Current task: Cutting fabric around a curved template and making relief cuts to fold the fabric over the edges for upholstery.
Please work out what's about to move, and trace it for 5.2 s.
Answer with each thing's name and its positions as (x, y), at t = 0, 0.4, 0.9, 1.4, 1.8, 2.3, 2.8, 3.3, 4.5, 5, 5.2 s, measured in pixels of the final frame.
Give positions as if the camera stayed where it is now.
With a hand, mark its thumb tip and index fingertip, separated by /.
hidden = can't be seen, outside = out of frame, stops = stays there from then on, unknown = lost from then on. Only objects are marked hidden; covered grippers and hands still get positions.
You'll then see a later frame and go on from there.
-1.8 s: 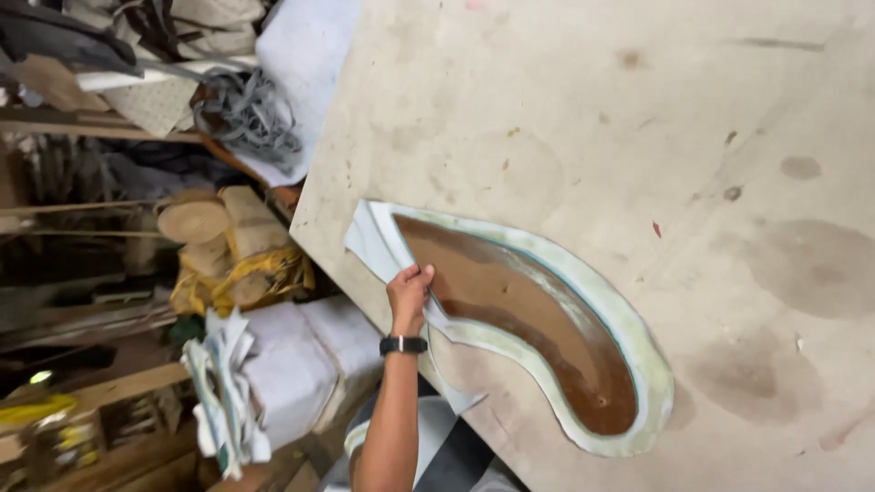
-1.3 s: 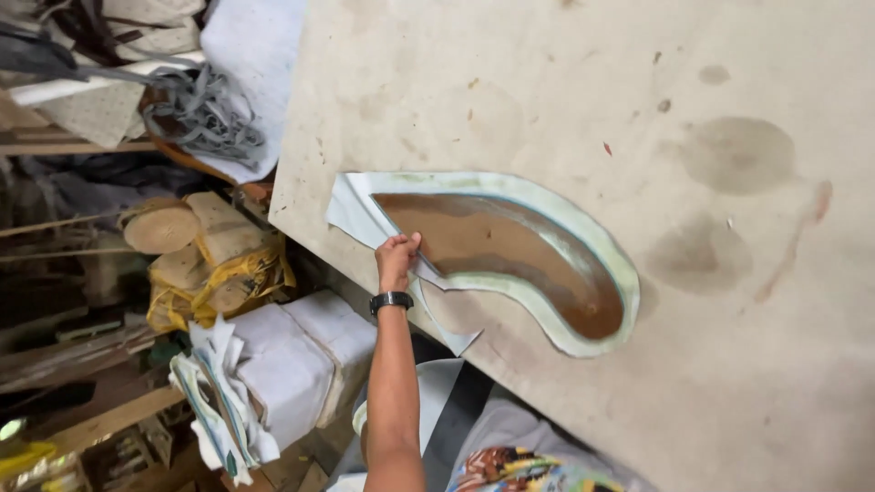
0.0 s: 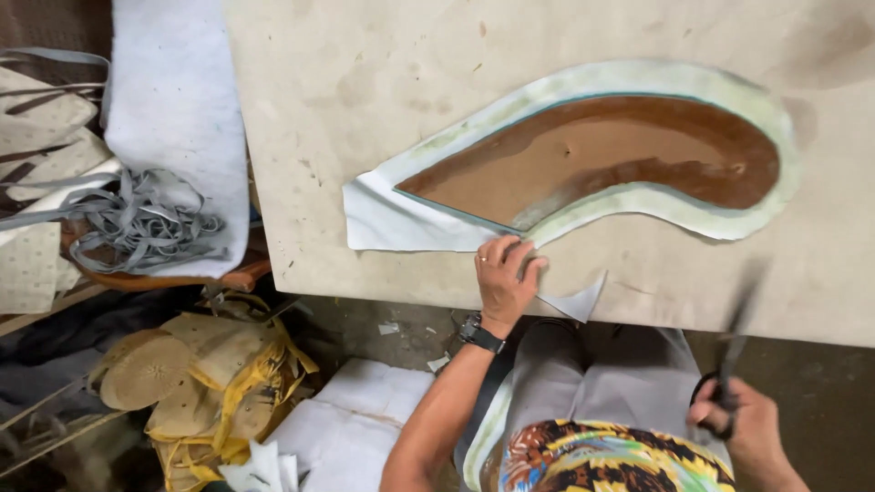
curved brown template with fabric backing: (581, 150) (584, 153) (588, 155) (578, 155) (575, 155) (571, 156) (569, 156) (563, 156) (558, 161) stops
black tailor's scissors: (733, 342) (604, 309) (595, 300) (600, 300) (598, 294) (605, 298) (605, 291) (609, 298) (615, 279) (615, 293) (622, 292)
left hand: (542, 257)/(532, 246) (530, 243)/(527, 243) (535, 244)/(529, 240) (565, 236)/(560, 223) (560, 234)/(554, 225) (561, 234)/(551, 221) (562, 235)/(552, 220) (581, 225)/(571, 210) (592, 217)/(586, 202) (595, 213)/(595, 195) (605, 213)/(618, 191)
right hand: (711, 394)/(712, 389) (613, 370)/(640, 363) (602, 362)/(643, 351) (598, 369)/(617, 353) (597, 358)/(620, 349) (602, 362)/(619, 354) (598, 358)/(617, 345) (595, 366)/(610, 357) (586, 342)/(602, 339) (587, 353)/(602, 353) (587, 351)/(596, 350)

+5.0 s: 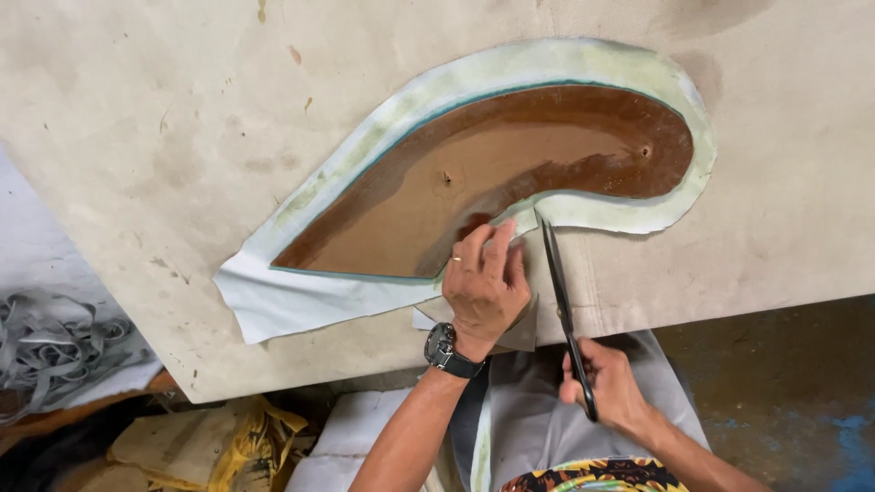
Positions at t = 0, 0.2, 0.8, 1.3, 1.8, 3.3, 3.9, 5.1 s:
curved brown template with fabric backing: (459, 172) (461, 170) (465, 171) (466, 169) (469, 169) (497, 157) (491, 161) (486, 148)
black tailor's scissors: (565, 317) (572, 317) (580, 324) (597, 302) (616, 329) outside outside outside
left hand: (513, 241)/(506, 222) (525, 234)/(531, 210) (537, 228)/(549, 205) (563, 227)/(573, 202) (579, 227)/(582, 199) (624, 203)/(680, 101) (670, 172)/(669, 138) (699, 231)/(676, 211)
right hand: (554, 389)/(572, 375) (553, 390)/(565, 374) (549, 389)/(566, 381) (554, 367)/(573, 363) (583, 402)/(592, 384) (706, 167)/(705, 172) (711, 162)/(715, 161) outside

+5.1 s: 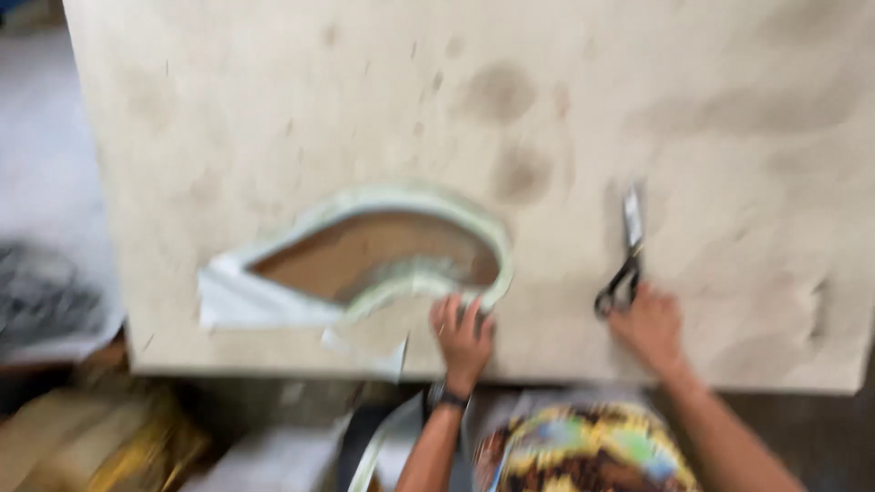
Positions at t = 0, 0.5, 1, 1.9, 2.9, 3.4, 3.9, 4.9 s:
curved brown template with fabric backing: (376, 249) (375, 266) (373, 250) (371, 254) stops
black tailor's scissors: (630, 257) (592, 317) (555, 376) (527, 356) (565, 344) (579, 299) (581, 292) (584, 299)
left hand: (488, 324)/(477, 310) (477, 319)/(480, 316) (471, 364)/(469, 353) (476, 311)/(479, 311) (482, 319)/(476, 308) (511, 296)/(502, 290) stops

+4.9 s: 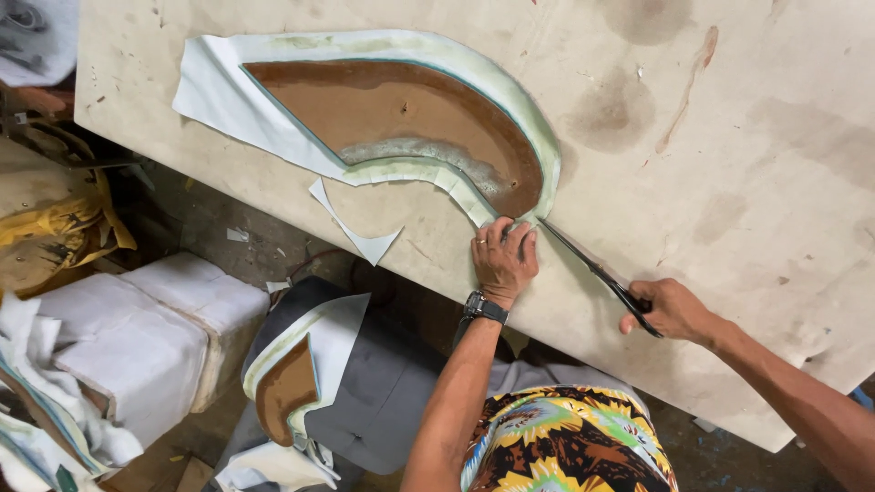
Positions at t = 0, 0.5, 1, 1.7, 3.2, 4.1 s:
black tailor's scissors: (599, 272) (617, 237) (637, 240) (637, 217) (737, 208) (737, 208)
left hand: (532, 231)/(528, 224) (530, 229)/(527, 224) (530, 232)/(527, 226) (529, 230)/(528, 224) (295, 90)/(296, 108) (328, 106)/(316, 102)
right hand: (616, 330)/(640, 315) (640, 288)/(678, 266) (653, 286)/(693, 268) (676, 266)/(716, 242) (562, 169)/(577, 174) (564, 237)/(567, 236)

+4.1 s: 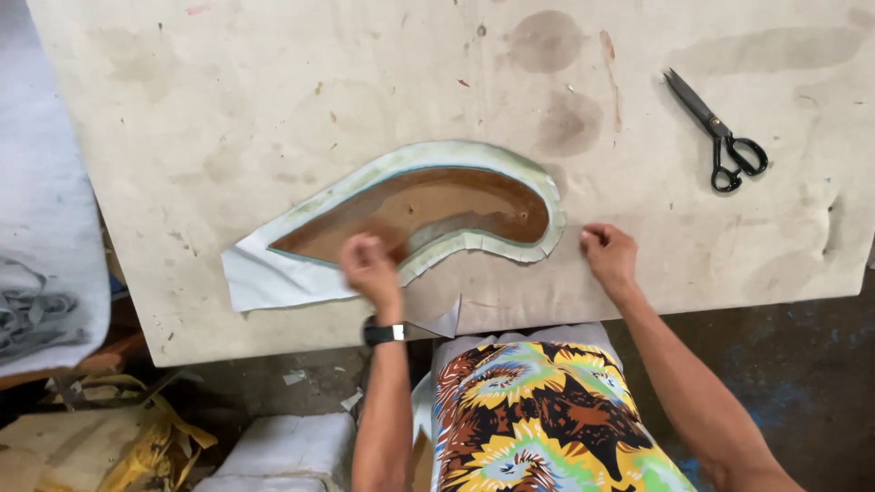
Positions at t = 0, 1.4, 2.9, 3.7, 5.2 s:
left hand: (357, 242)/(346, 244) (526, 217)/(516, 211) (517, 222)/(518, 219) (532, 244)/(526, 246) (468, 259)/(457, 222)
right hand: (585, 230)/(586, 228) (553, 224)/(555, 225) (573, 248)/(572, 246) (636, 181)/(636, 184) (483, 239)/(482, 239)

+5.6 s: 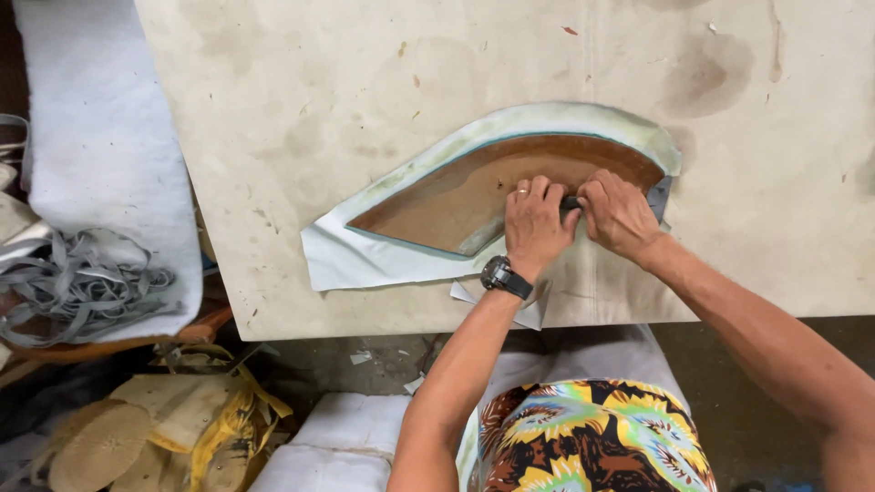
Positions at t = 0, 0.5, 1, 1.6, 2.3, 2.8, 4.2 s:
curved brown template with fabric backing: (506, 183) (512, 180) (524, 178) (497, 188) (504, 180) (497, 189) (492, 182)
left hand: (577, 216)/(559, 199) (568, 193)/(561, 194) (591, 188)/(575, 186) (577, 231)/(587, 174) (507, 211)/(511, 190) (520, 244)/(526, 212) (444, 211)/(445, 206)
right hand: (582, 197)/(587, 198) (764, 185)/(763, 177) (783, 204)/(798, 196) (602, 225)/(604, 219) (589, 217)/(577, 213) (564, 211)/(553, 208) (543, 197)/(544, 181)

